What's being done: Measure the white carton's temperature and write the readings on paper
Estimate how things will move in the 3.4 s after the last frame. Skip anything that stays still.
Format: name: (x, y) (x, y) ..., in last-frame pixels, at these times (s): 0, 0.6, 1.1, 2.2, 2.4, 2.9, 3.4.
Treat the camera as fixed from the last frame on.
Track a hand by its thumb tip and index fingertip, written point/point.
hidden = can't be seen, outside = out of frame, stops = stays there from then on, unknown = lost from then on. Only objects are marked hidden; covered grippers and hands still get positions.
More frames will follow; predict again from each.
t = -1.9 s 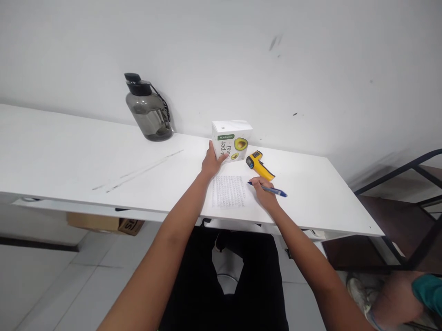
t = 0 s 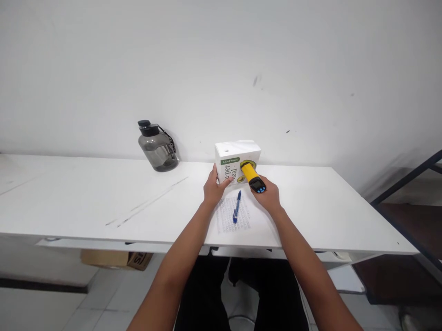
white carton with avocado picture: (237, 164) (236, 164) (225, 166) (227, 165) (226, 165) (227, 165) hidden
yellow infrared thermometer: (253, 178) (253, 179) (252, 181) (254, 182) (256, 171) (257, 168) (251, 182)
left hand: (231, 178)/(220, 163) (232, 178)/(224, 166) (225, 175)/(217, 172) stops
right hand: (252, 187)/(252, 177) (252, 188)/(253, 180) (255, 191)/(257, 179) (256, 186)/(257, 181) (257, 177)/(257, 172) (258, 177)/(258, 170) (255, 188)/(255, 180)

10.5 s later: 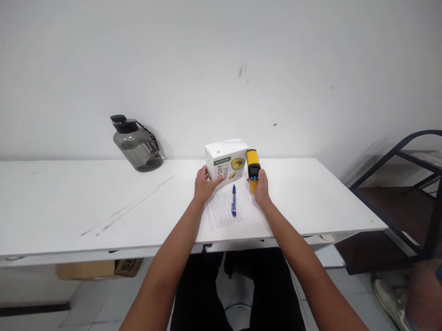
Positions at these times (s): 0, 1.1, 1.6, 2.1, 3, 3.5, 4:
yellow infrared thermometer: hidden (262, 170) (262, 170) (258, 167) (257, 182) stops
blue pen: (234, 200) (234, 200) (234, 200) (234, 200) (240, 199) (254, 210) (257, 208)

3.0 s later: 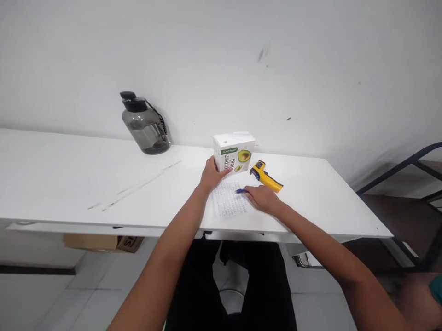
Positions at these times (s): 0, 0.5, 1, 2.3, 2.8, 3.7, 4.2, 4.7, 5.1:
white carton with avocado picture: (233, 154) (234, 153) (234, 152) (236, 153) (235, 154) (234, 154) (231, 155) (229, 151) (222, 147)
yellow infrared thermometer: (264, 177) (264, 177) (264, 177) (264, 177) (264, 177) (264, 177) (264, 177) (259, 172) (263, 166)
blue pen: (244, 191) (259, 203) (261, 202) (262, 203) (261, 202) (256, 180) (236, 194) stops
left hand: (230, 169)/(221, 159) (230, 169)/(223, 157) (230, 169)/(223, 158) (231, 168)/(223, 158) (230, 168)/(223, 160) (230, 168)/(223, 159) (229, 168)/(221, 160) (227, 164)/(220, 157) (224, 160)/(216, 155)
right hand: (242, 194)/(242, 193) (249, 197)/(249, 201) (245, 194)/(246, 208) (248, 197)/(247, 208) (248, 196)/(247, 208) (244, 170)/(242, 182) (241, 189)/(234, 180) (261, 171)/(265, 175) (274, 164)/(262, 170)

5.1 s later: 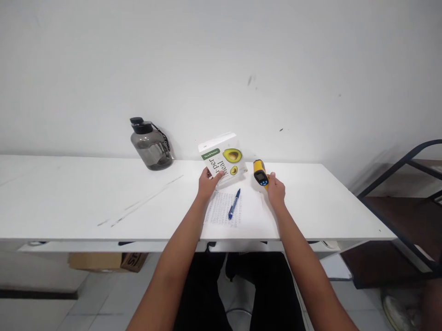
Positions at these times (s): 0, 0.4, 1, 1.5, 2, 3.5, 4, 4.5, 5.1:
white carton with avocado picture: (222, 160) (236, 165) stops
yellow infrared thermometer: (261, 175) (251, 179) (252, 177) (273, 175) hidden (263, 184) stops
blue pen: (234, 204) (234, 204) (234, 204) (234, 204) (234, 204) (240, 192) (255, 202) (259, 205) (258, 204)
left hand: (224, 171)/(217, 168) (232, 179)/(225, 170) stops
right hand: (271, 172)/(261, 178) (262, 174)/(252, 180) (266, 173)/(255, 180) (286, 172)/(265, 178) unknown

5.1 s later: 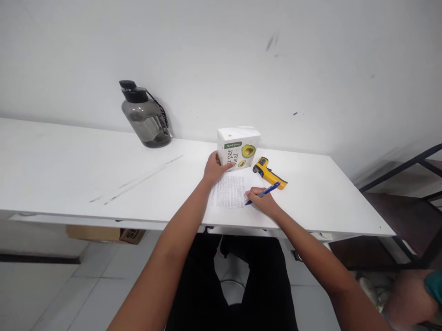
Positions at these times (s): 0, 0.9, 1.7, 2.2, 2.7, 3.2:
yellow infrared thermometer: (267, 172) (267, 172) (267, 172) (267, 172) (267, 172) (263, 164)
blue pen: (262, 193) (263, 194) (263, 193) (263, 195) (240, 186) (240, 186)
right hand: (245, 193)/(250, 202) (246, 192)/(253, 201) (245, 192)/(254, 201) (248, 184)/(246, 186) (254, 182)/(255, 167) (258, 171)/(265, 166)

